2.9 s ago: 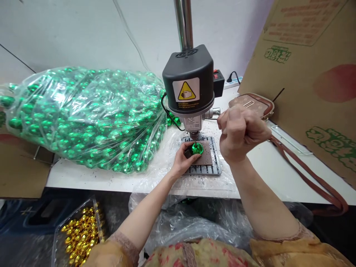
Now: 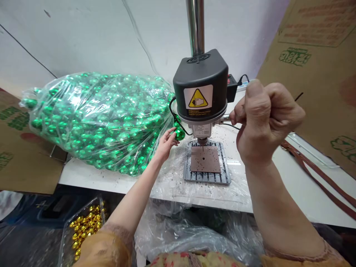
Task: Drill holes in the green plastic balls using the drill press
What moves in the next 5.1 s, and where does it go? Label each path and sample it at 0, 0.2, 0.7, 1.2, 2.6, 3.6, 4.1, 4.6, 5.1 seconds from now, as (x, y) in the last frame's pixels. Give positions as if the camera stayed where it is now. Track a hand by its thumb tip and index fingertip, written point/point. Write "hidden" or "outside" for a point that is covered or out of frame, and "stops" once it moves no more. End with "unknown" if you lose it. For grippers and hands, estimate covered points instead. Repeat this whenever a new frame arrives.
drill press feed lever: (229, 119) (228, 119) (238, 117) (257, 108) (235, 119) (237, 117) (235, 118) (229, 122) (228, 122)
green plastic ball: (179, 133) (204, 154) (245, 146) (340, 126) (196, 164) (206, 156) (207, 155) (205, 155) (204, 154)
left hand: (178, 132)/(177, 130) (172, 144)/(171, 144) (252, 209)/(263, 203) (257, 181)/(265, 170) (184, 154)/(187, 151) (205, 158)/(200, 148) (208, 159)/(201, 148) stops
right hand: (248, 83)/(250, 119) (252, 82)/(254, 121) (244, 85)/(252, 120) (241, 82)/(244, 115) (252, 86)/(250, 119) (253, 86)/(249, 119) (251, 84)/(251, 121) (246, 117)/(252, 145) (242, 123)/(252, 149)

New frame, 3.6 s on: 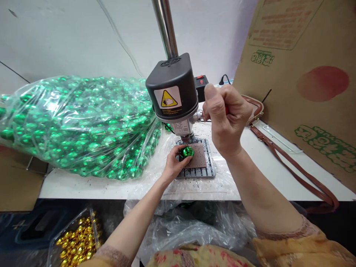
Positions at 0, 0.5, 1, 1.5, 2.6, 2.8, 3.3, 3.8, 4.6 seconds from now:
drill press feed lever: (202, 115) (201, 116) (199, 120) (200, 120) (199, 120) (197, 120) (195, 121) (196, 117) (199, 117)
green plastic ball: (188, 153) (189, 152) (188, 152) (187, 152) (188, 153) (182, 157) hidden hidden hidden
green plastic ball: (169, 128) (169, 128) (169, 128) (169, 128) (169, 128) (169, 128) (169, 128) (167, 126) (184, 150)
left hand: (191, 155)/(187, 147) (195, 157)/(188, 146) (195, 157)/(189, 147) (196, 157)/(190, 147) (196, 157)/(190, 147) (193, 160)/(187, 152) (181, 194)/(185, 189) (175, 127)/(172, 123) (187, 153)/(180, 147)
right hand: (208, 88)/(215, 117) (207, 86)/(215, 118) (210, 115)/(222, 139) (209, 120)/(222, 143) (211, 113)/(224, 139) (205, 87)/(220, 118) (204, 94)/(215, 117) (207, 95)/(214, 121) (208, 94)/(214, 117)

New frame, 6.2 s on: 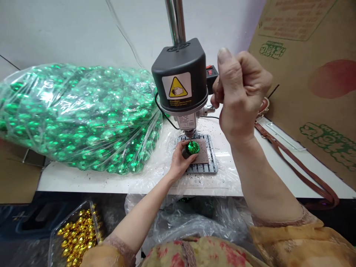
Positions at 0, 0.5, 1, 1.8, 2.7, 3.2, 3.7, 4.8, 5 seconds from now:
drill press feed lever: (212, 109) (211, 111) (211, 113) (211, 114) (207, 111) (204, 109) (204, 109) (210, 111) (210, 111)
green plastic ball: hidden hidden hidden hidden hidden hidden (181, 122) (186, 147) (188, 146)
left hand: (197, 153)/(190, 142) (198, 153)/(190, 142) (198, 153)/(190, 143) (198, 154)/(191, 143) (165, 153)/(171, 150) unknown
right hand: (217, 49)/(229, 91) (224, 103)/(229, 132) (221, 117)/(231, 139) (221, 119)/(232, 142) (226, 77)/(227, 110) (226, 78)/(224, 108) (226, 79)/(224, 110) (225, 83)/(230, 114) (226, 82)/(231, 114)

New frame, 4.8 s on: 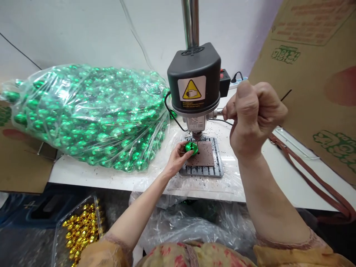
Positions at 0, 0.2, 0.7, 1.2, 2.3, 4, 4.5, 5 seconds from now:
drill press feed lever: (222, 113) (223, 113) (223, 112) (221, 117) (223, 118) (215, 109) (215, 108) (218, 109)
green plastic ball: (192, 148) (194, 148) (199, 150) (198, 150) (200, 150) hidden hidden hidden
left hand: (194, 150)/(189, 142) (197, 150)/(192, 141) (203, 155)/(197, 143) stops
right hand: (240, 86)/(242, 117) (242, 85)/(243, 117) (241, 85)/(243, 116) (237, 109)/(240, 136) (230, 127)/(240, 148) (242, 86)/(239, 114) (242, 86)/(236, 113) (239, 90)/(239, 118)

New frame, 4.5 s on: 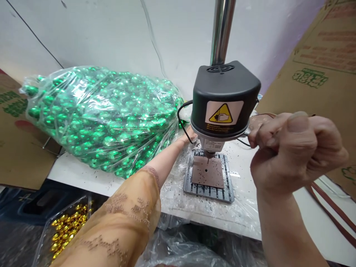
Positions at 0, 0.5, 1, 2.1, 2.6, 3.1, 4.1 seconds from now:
drill press feed lever: (246, 134) (251, 136) (252, 138) (270, 143) (265, 143) (256, 143) (252, 143)
green plastic ball: hidden (184, 136) (185, 163) (202, 163) (208, 165) stops
right hand: (292, 117)/(275, 145) (286, 120)/(278, 151) (291, 119)/(277, 151) (305, 125)/(282, 155) (296, 124)/(283, 155) (285, 141)/(279, 169) (260, 157)/(268, 181)

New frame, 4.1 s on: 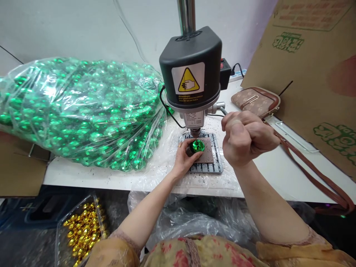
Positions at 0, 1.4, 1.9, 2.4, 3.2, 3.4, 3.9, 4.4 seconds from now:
drill press feed lever: (224, 112) (220, 107) (217, 101) (218, 105) (223, 108) (225, 106) (224, 107) (222, 110)
green plastic ball: hidden hidden hidden (169, 120) (191, 146) (193, 146) (197, 146) (198, 146)
left hand: (202, 150)/(196, 140) (171, 147)/(177, 145) unknown
right hand: (229, 122)/(240, 144) (245, 66)/(244, 106) (243, 72)/(245, 112) (245, 77)/(246, 117) (248, 78)/(246, 114) (248, 78)/(246, 113) (246, 74)/(248, 112) (243, 102)/(246, 134)

